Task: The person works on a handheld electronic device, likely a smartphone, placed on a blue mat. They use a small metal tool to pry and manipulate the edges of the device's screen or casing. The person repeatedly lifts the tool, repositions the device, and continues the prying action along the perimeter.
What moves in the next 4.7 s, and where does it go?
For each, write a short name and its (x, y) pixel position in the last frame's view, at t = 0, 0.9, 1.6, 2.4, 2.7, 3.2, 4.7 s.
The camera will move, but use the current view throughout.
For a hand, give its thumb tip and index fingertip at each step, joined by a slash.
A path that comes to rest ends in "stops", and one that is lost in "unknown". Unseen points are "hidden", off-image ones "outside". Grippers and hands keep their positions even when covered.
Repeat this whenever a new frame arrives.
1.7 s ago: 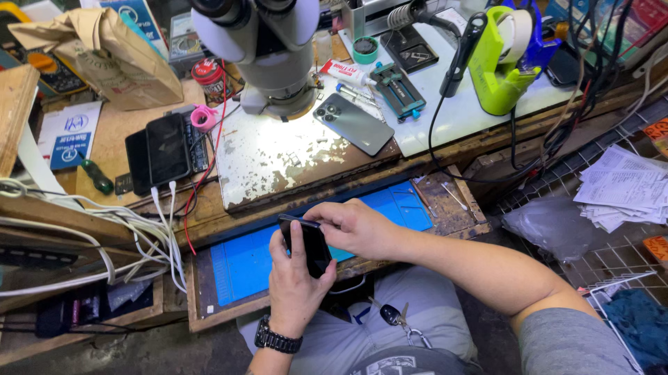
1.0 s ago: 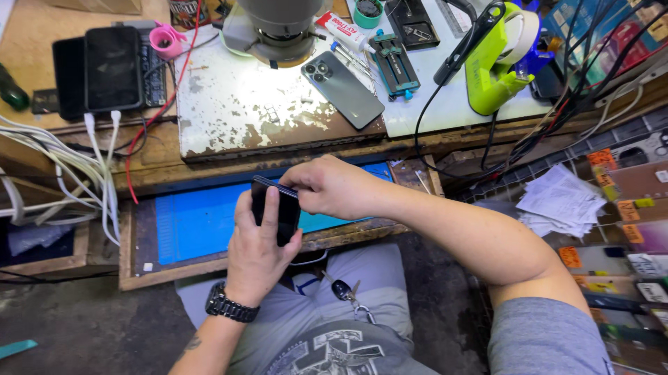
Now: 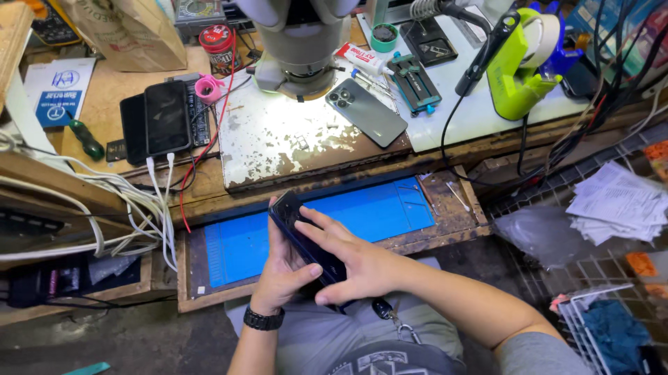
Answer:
dark smartphone body: (305, 250) (326, 259) (328, 256) (326, 261) stops
dark phone back cover: (310, 247) (330, 250) (331, 248) (329, 252) (328, 255) (331, 255) (333, 255)
left hand: (319, 267)/(274, 203) (329, 261)/(286, 205) (331, 260)/(288, 207) (329, 268)/(286, 212) stops
right hand: (324, 303)/(303, 225) (351, 274)/(313, 222) (355, 269)/(313, 227) (357, 272)/(311, 233) (353, 271)/(308, 230) (359, 271)/(313, 232) (356, 273)/(317, 231)

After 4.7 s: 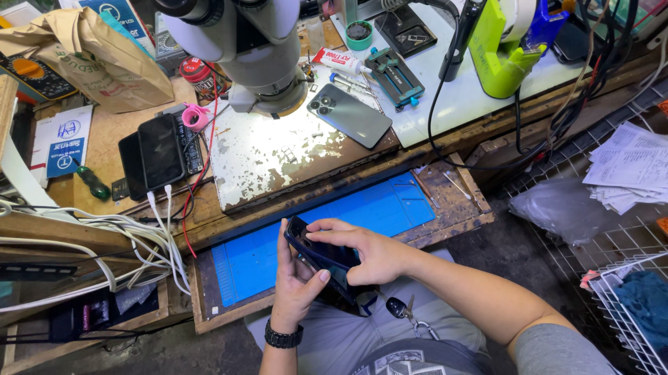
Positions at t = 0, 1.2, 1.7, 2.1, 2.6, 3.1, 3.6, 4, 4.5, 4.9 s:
dark smartphone body: (326, 269) (318, 269) (319, 265) (323, 269) (306, 249) (304, 249) (303, 250) (303, 249) (295, 246) (291, 245)
dark phone back cover: (330, 259) (320, 265) (323, 259) (326, 262) (310, 242) (308, 242) (306, 242) (306, 242) (300, 224) (304, 217)
left hand: (327, 272)/(282, 222) (320, 288)/(281, 235) (322, 283)/(283, 229) (325, 276)/(284, 227) (328, 261)/(282, 220) (327, 259)/(281, 227) (329, 258)/(266, 236) (329, 254)/(266, 233) (326, 253)/(256, 228) (313, 252)/(250, 218)
right hand: (354, 275)/(310, 238) (337, 300)/(307, 235) (343, 290)/(306, 234) (343, 285)/(305, 233) (323, 237)/(308, 222) (322, 239)/(309, 225) (321, 240)/(306, 225) (318, 235)/(302, 225) (308, 213)/(297, 206) (312, 189)/(301, 185)

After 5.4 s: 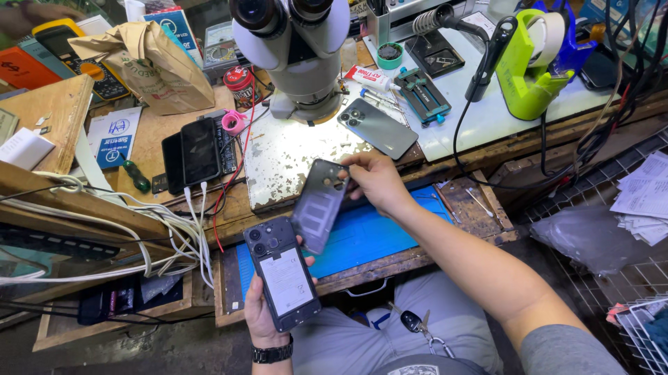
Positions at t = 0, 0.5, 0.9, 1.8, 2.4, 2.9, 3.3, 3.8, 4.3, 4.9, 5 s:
dark smartphone body: (282, 274) (290, 267) (302, 266) (355, 241) (355, 233) (356, 238) (352, 239) (351, 234) (355, 236) (350, 241) (352, 242)
dark phone back cover: (319, 206) (268, 170) (281, 171) stops
small metal screwdriver: (383, 101) (383, 101) (383, 101) (383, 101) (383, 101) (383, 101) (390, 138) (399, 194) (388, 212) (384, 221) (382, 220)
left hand: (254, 278)/(278, 237) (267, 274)/(284, 248) (288, 264)/(294, 247) (322, 253)/(309, 234) (341, 255)/(310, 226) (352, 263)/(330, 225) (347, 262)/(324, 226) (351, 261)/(330, 225) (352, 263)/(330, 226) (350, 268)/(327, 232) (353, 270)/(329, 234)
right hand: (350, 168)/(341, 164) (297, 149)/(296, 133) (362, 211)/(356, 202) (389, 226)/(385, 217) (425, 272)/(424, 250) (428, 177)/(423, 163) (400, 91)/(398, 90) (395, 203)/(405, 164) (386, 216)/(392, 188) (377, 221)/(378, 199) (379, 219)/(374, 200)

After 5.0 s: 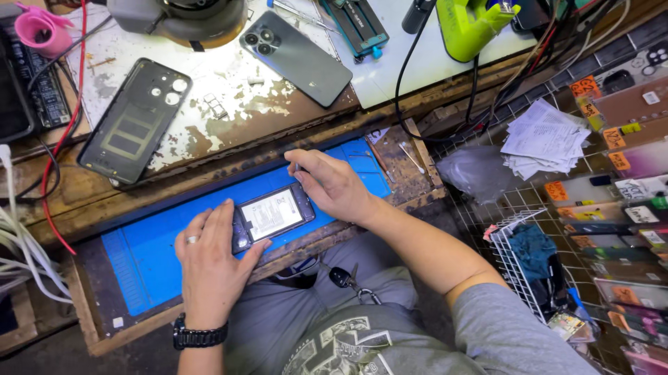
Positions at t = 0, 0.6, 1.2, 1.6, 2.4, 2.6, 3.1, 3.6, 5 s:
small metal screwdriver: (296, 171) (298, 167) (288, 181) (298, 176) (301, 180) (305, 178) (322, 169) hidden (341, 224)
wooden drawer lined with a blue mat: (259, 228) (259, 228) (259, 228) (259, 228) (259, 228) (259, 228) (267, 214) (263, 219) (263, 229)
left hand: (268, 245)/(228, 203) (265, 241)/(226, 200) (261, 249)/(221, 211) (264, 250)/(226, 210) (269, 215)/(261, 201) (274, 211)/(269, 200) (297, 269)/(279, 248) (300, 277)/(288, 259) (302, 286)/(292, 253)
right hand: (296, 179)/(289, 156) (300, 173)/(295, 152) (294, 171)/(287, 154) (301, 174)/(295, 155) (301, 178)/(295, 156) (308, 176)/(304, 151) (328, 179)/(314, 155) (334, 239)/(314, 221) (346, 224)/(335, 212)

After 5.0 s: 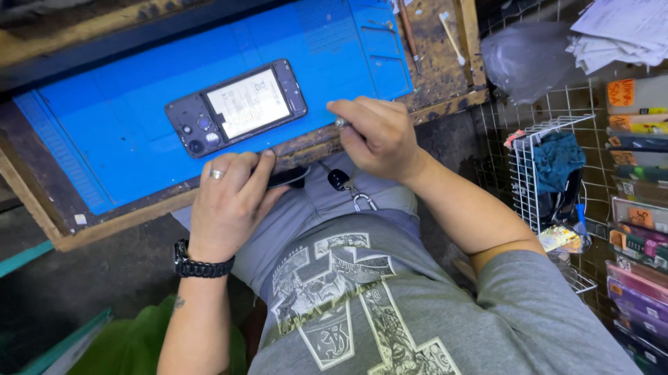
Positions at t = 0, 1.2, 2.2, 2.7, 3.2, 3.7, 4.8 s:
small metal screwdriver: (341, 124) (349, 122) (338, 131) (336, 142) (334, 148) (334, 134) (342, 141)
wooden drawer lined with a blue mat: (235, 109) (252, 104) (256, 102) (251, 112) stops
left hand: (283, 190)/(272, 150) (290, 193)/(279, 156) (290, 189)/(276, 155) (294, 184)/(278, 153) (283, 220)/(269, 208) (222, 200)/(209, 191) (311, 104)/(309, 86)
right hand: (348, 121)/(335, 102) (353, 122)/(345, 102) (343, 127)/(334, 104) (345, 138)/(334, 106) (341, 145)/(331, 118) (343, 133)/(331, 110) (351, 138)/(335, 118)

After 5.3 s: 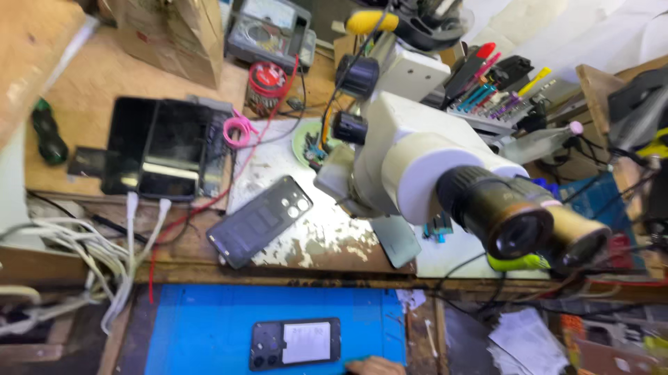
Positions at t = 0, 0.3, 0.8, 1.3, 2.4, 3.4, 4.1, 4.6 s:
dark smartphone body: (295, 344) (295, 344) (295, 344) outside outside outside stops
small metal screwdriver: outside outside outside outside outside outside (388, 372) (389, 368)
left hand: (322, 333)/(318, 317) (308, 328)/(302, 311) outside outside outside/(341, 371) outside/(340, 370) outside/(344, 368) outside/(347, 370)
right hand: (359, 371)/(352, 361) outside outside outside (388, 374)/(415, 364) outside/(386, 364) (385, 371)/(395, 358) (383, 372)/(396, 356)

